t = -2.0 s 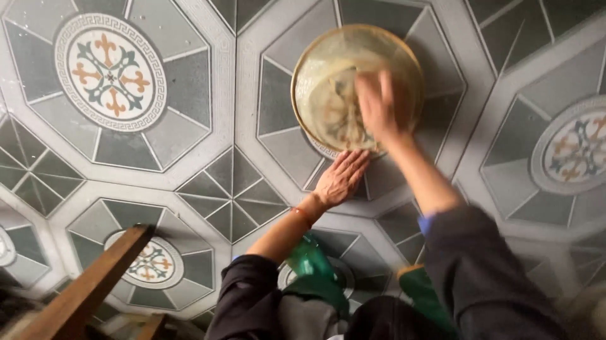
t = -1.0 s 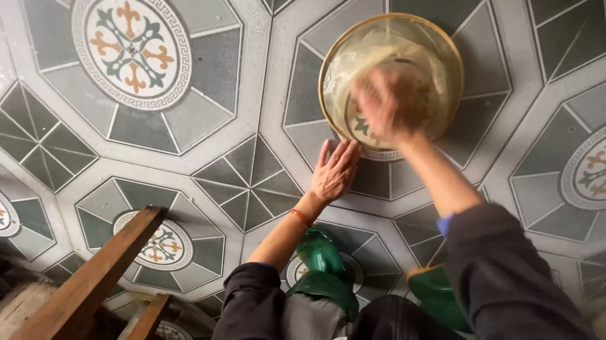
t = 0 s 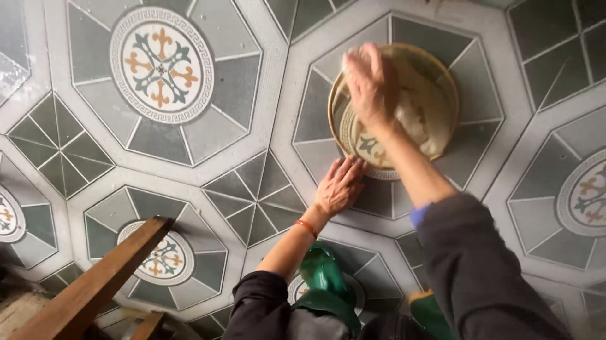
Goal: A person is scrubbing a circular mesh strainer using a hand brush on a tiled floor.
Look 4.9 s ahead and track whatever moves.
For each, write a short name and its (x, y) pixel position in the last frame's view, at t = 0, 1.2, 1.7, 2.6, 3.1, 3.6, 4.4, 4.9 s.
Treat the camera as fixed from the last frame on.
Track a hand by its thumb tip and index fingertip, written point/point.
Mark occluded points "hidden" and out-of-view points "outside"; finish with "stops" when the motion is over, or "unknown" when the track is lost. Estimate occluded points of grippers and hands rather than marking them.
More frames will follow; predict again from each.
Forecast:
round mesh strainer with yellow rim: (395, 107) (393, 102) (388, 104) (363, 108) (360, 108) (355, 110) (383, 133) (384, 130)
small white hand brush: (353, 64) hidden hidden (424, 143) (385, 160) (385, 167) (385, 177) (374, 141)
left hand: (364, 182)/(367, 163) (364, 179)/(373, 162) (364, 180)/(373, 162) (355, 159)/(360, 138) (366, 201)/(378, 183) (367, 200)/(376, 184) (326, 197)/(333, 183) (350, 215)/(364, 198)
right hand: (350, 68)/(359, 50) (380, 108)/(387, 97) (396, 101)/(396, 91) (423, 151)/(419, 138) (379, 167)/(372, 159) (350, 139)/(354, 130) (380, 181)/(378, 165) (374, 148)/(372, 137)

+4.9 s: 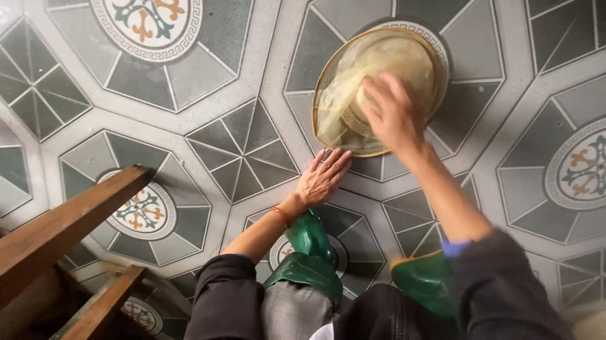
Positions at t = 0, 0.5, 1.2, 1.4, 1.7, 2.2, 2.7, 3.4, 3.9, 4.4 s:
round mesh strainer with yellow rim: (379, 92) (375, 91) (372, 86) (372, 83) (372, 83) (368, 81) (366, 82) (364, 82) (364, 80) (357, 82)
small white hand brush: (367, 96) (376, 110) (349, 105) (339, 120) (342, 146) (419, 96) (408, 126) (363, 137) (343, 115) hidden
left hand: (337, 179)/(353, 161) (332, 177)/(349, 162) (328, 177)/(345, 160) (317, 166)/(328, 152) (315, 167)/(326, 149) (335, 159)/(346, 143) (345, 143)/(356, 130) (345, 173)/(363, 156) (347, 173)/(359, 161) (341, 169)/(355, 153)
right hand: (366, 105)/(365, 92) (370, 121)/(369, 113) (342, 112)/(349, 106) (338, 131)/(337, 121) (339, 155)/(335, 146) (413, 105)/(420, 89) (404, 134)/(407, 119) (350, 131)/(358, 121) (337, 120)/(332, 114) (388, 80)/(396, 62)

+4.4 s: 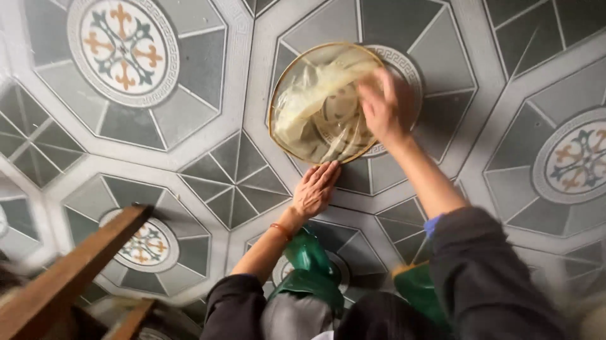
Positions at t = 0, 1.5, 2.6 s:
round mesh strainer with yellow rim: (333, 104) (328, 107) (320, 107)
small white hand brush: hidden (326, 97) (435, 68)
left hand: (328, 189)/(340, 172) (330, 185)/(342, 168) (326, 162)/(328, 153)
right hand: (362, 101)/(366, 84) (322, 101)/(323, 100) (430, 70)/(440, 52)

